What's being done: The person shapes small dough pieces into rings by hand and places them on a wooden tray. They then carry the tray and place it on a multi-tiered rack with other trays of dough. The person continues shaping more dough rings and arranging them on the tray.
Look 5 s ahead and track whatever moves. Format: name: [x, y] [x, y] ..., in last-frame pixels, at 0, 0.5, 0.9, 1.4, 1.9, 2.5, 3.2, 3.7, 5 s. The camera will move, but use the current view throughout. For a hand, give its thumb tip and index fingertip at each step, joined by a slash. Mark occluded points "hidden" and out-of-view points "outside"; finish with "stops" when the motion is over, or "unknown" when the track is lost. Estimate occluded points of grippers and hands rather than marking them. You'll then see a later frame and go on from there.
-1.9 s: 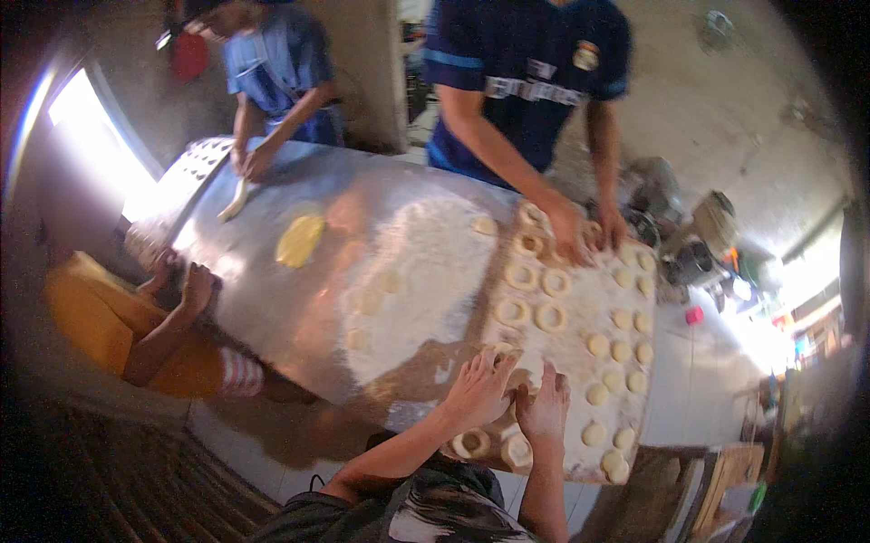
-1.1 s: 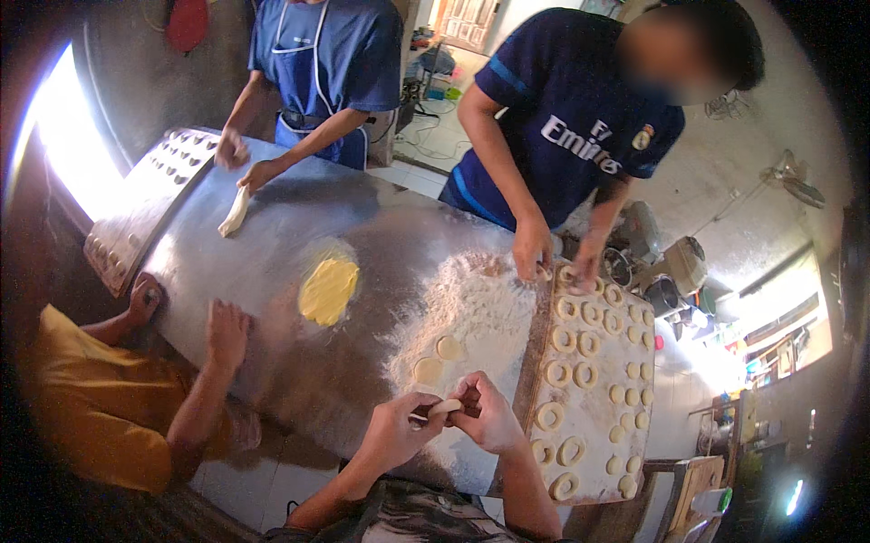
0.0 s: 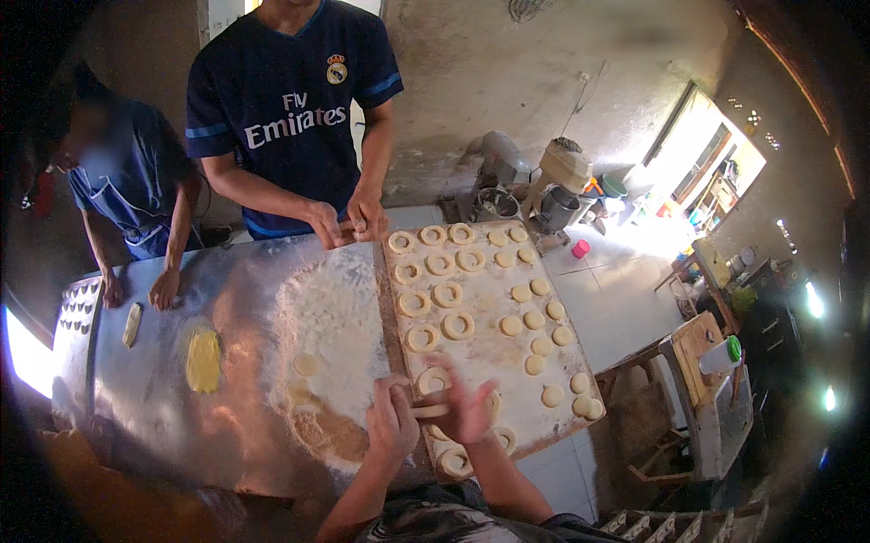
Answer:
dough ring: [431, 410] [499, 378] [477, 348] [436, 363] [468, 366] stops
dough ring: hidden hidden hidden hidden [314, 381] [313, 394] [491, 410] [533, 395] [520, 397]
left hand: [399, 388]/[402, 379] [475, 359]/[474, 355] [455, 329]/[431, 309] [424, 376]/[413, 349] [303, 388]/[295, 380] [281, 376]/[293, 365] [472, 393]/[470, 391] [533, 378]/[523, 373] [294, 412]/[287, 405]
right hand: [488, 372]/[427, 356] [506, 353]/[483, 340] [479, 341]/[500, 315] [431, 368]/[434, 342] [315, 378]/[315, 360] [327, 372]/[319, 352] [537, 377]/[493, 369] [540, 372]/[529, 359] [295, 397]/[307, 389]

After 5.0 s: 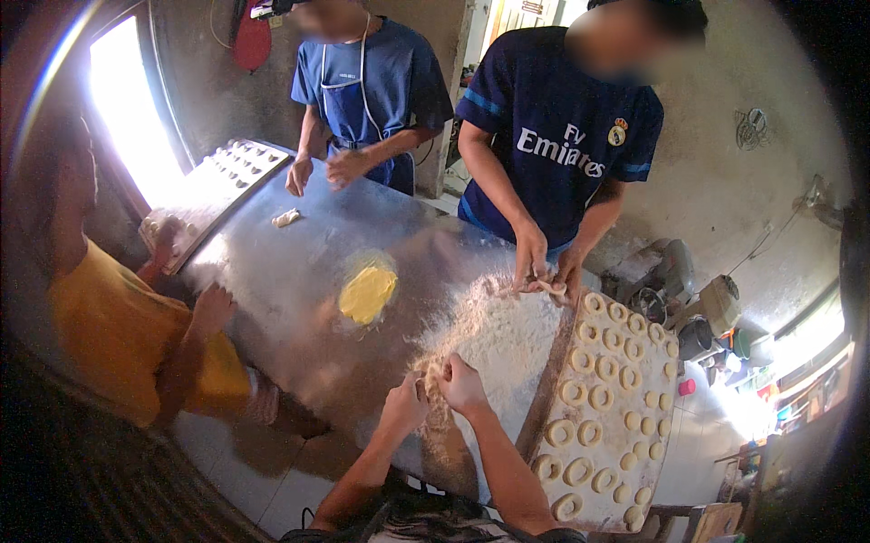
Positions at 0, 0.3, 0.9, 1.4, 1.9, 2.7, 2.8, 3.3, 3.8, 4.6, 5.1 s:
dough ring: [431, 380] [453, 375] [474, 395] [569, 448] [623, 512] hidden hidden hidden [594, 509] stops
dough ring: hidden hidden hidden hidden hidden hidden hidden hidden [472, 345] [471, 357] [500, 379]
left hand: [426, 386]/[421, 376] [450, 385]/[451, 373] [472, 366]/[471, 365] [560, 433]/[565, 428] [618, 499]/[620, 489] [612, 496]/[623, 479] [615, 496]/[621, 484] [486, 414]/[482, 396] [441, 406]/[445, 383] [465, 373]/[462, 365] [466, 373]/[466, 347]
right hand: [433, 374]/[448, 373] [456, 371]/[473, 356] [495, 371]/[479, 360] [565, 438]/[571, 418] [627, 500]/[631, 483] [627, 521]/[639, 521] [625, 521]/[638, 521] [584, 455]/[592, 437] [479, 354]/[490, 349] [473, 373]/[484, 354] [517, 373]/[506, 356]

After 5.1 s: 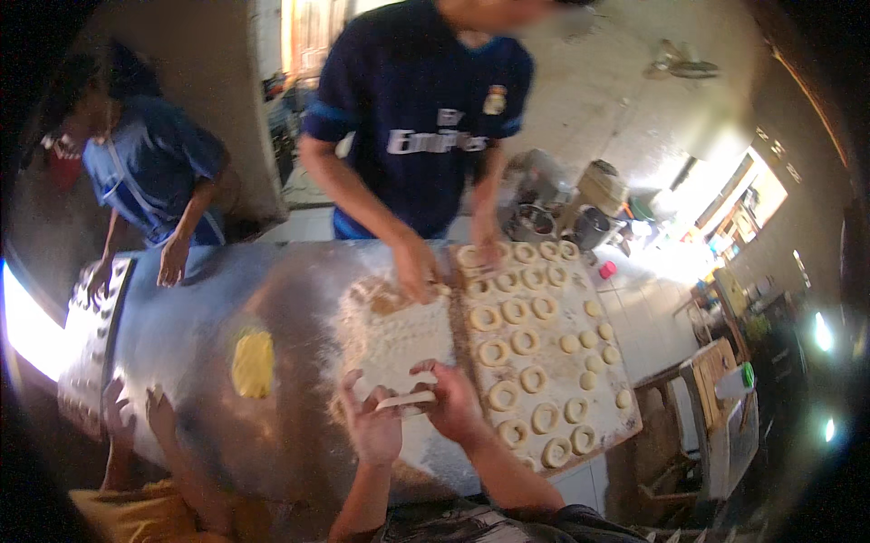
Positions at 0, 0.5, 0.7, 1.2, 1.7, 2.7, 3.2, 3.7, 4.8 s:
dough ring: [405, 399] [540, 416] [586, 420] [646, 427] [612, 427] stops
dough ring: hidden hidden hidden hidden hidden [447, 373] [395, 375] [383, 380] [598, 392]
left hand: [374, 403]/[360, 378] [501, 407]/[506, 398] [556, 414]/[558, 407] [620, 412]/[617, 400] [602, 417]/[596, 386] [398, 367]/[392, 354] [398, 382]/[387, 377] [390, 384]/[371, 369] [580, 374]/[574, 371]
right hand: [423, 376]/[405, 362] [551, 413]/[530, 382] [581, 424]/[572, 393] [657, 413]/[639, 395] [606, 416]/[623, 401] [449, 375]/[445, 361] [402, 372]/[407, 366] [399, 379]/[385, 361] [613, 371]/[588, 356]

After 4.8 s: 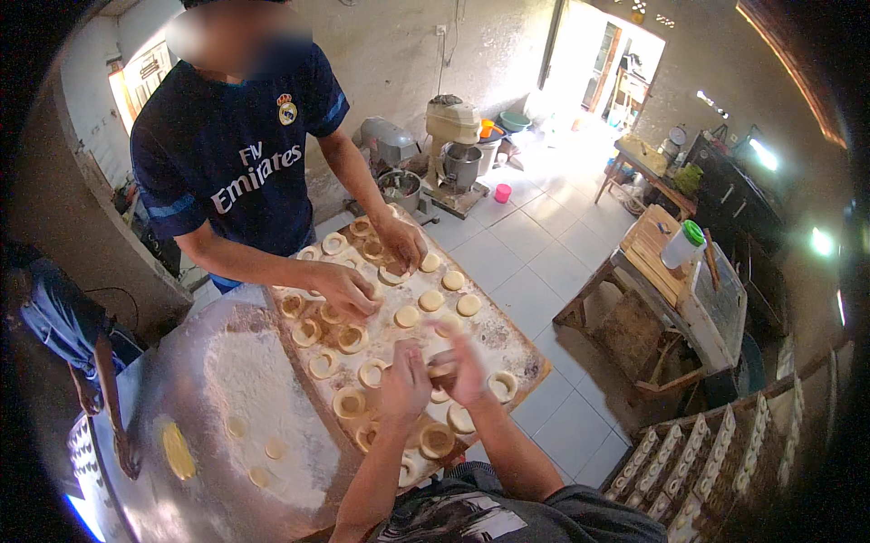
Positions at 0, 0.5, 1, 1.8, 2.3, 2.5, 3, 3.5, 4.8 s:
dough ring: [439, 367] [471, 352] stops
dough ring: [275, 448] [275, 448] [275, 448] [272, 448] [247, 448] [263, 439] [367, 396] [512, 367] [519, 368]
left hand: [416, 351]/[414, 348] [462, 338]/[440, 314] [353, 402]/[325, 387] [268, 455]/[261, 443] [227, 458]/[216, 436] [236, 430]/[246, 416] [350, 389]/[357, 385] [502, 342]/[501, 336] [381, 400]/[372, 385]
right hand: [442, 339]/[415, 329] [469, 339]/[488, 306] [374, 402]/[370, 387] [276, 457]/[269, 432] [252, 427]/[245, 410] [249, 433]/[246, 401] [360, 392]/[357, 364] [535, 345]/[502, 337] [384, 400]/[379, 375]

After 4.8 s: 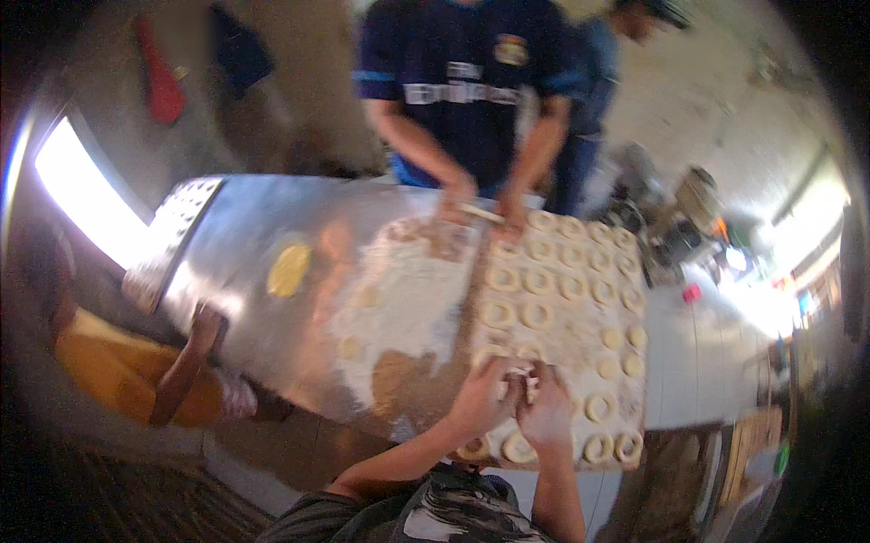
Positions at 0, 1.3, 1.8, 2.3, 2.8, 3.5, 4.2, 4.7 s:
dough ring: [351, 349] [343, 333] [386, 340] [557, 373] [640, 402] [615, 383] [629, 406] [629, 406]
dough ring: hidden hidden hidden hidden hidden hidden [403, 318] [381, 308]
left hand: [514, 379]/[521, 362] [344, 336]/[346, 319] [364, 312]/[386, 318] [549, 357]/[550, 356] [643, 386]/[640, 380] [602, 371]/[603, 354] [358, 327]/[353, 315] [376, 316]/[375, 306]
right hand: [515, 381]/[528, 358] [350, 317]/[364, 285] [417, 316]/[402, 296] [560, 365]/[571, 338] [656, 385]/[660, 364] [626, 370]/[639, 361] [401, 317]/[410, 304] [385, 311]/[400, 294]

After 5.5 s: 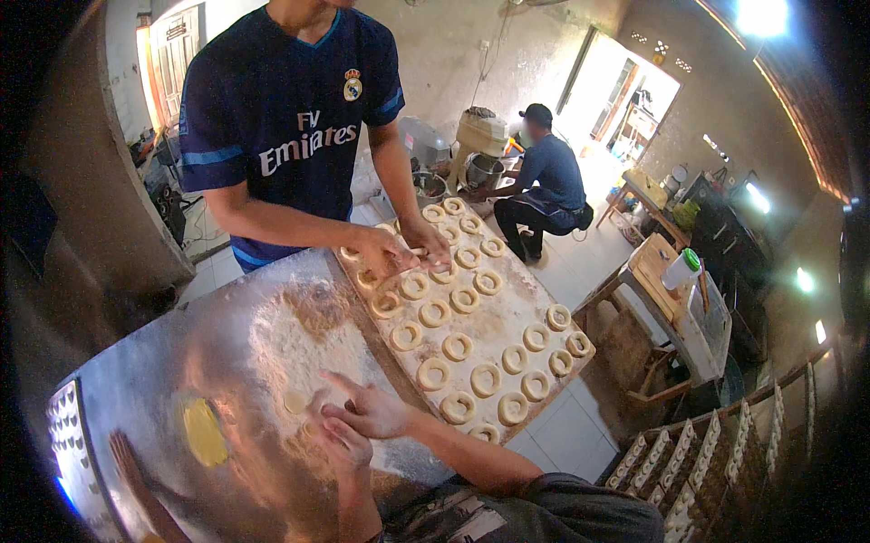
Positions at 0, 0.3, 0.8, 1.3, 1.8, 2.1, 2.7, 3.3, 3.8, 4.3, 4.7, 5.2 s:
dough ring: [340, 411] [411, 390] [480, 341] [495, 316] [509, 319] [499, 327] stops
dough ring: [295, 400] [295, 400] [295, 400] [295, 400] [295, 400] [295, 400] [336, 434] [332, 433] [422, 385] [528, 307] [554, 294] [527, 296]
left hand: [325, 413]/[325, 392] [379, 380]/[377, 374] [476, 330]/[471, 322] [477, 302]/[453, 290] [494, 319]/[475, 298] [373, 427]/[348, 415] [338, 446]/[327, 440] [310, 429]/[304, 415] [386, 381]/[386, 375] [529, 302]/[522, 298] [547, 281]/[540, 275] [526, 297]/[505, 278]
right hand: [332, 401]/[323, 374] [386, 370]/[375, 335] [471, 325]/[463, 302] [495, 305]/[499, 283] [502, 319]/[514, 285] [391, 399]/[390, 388] [333, 433]/[327, 408] [328, 418]/[313, 395] [404, 379]/[384, 356] [532, 294]/[511, 281] [556, 262]/[530, 266] [528, 301]/[532, 265]

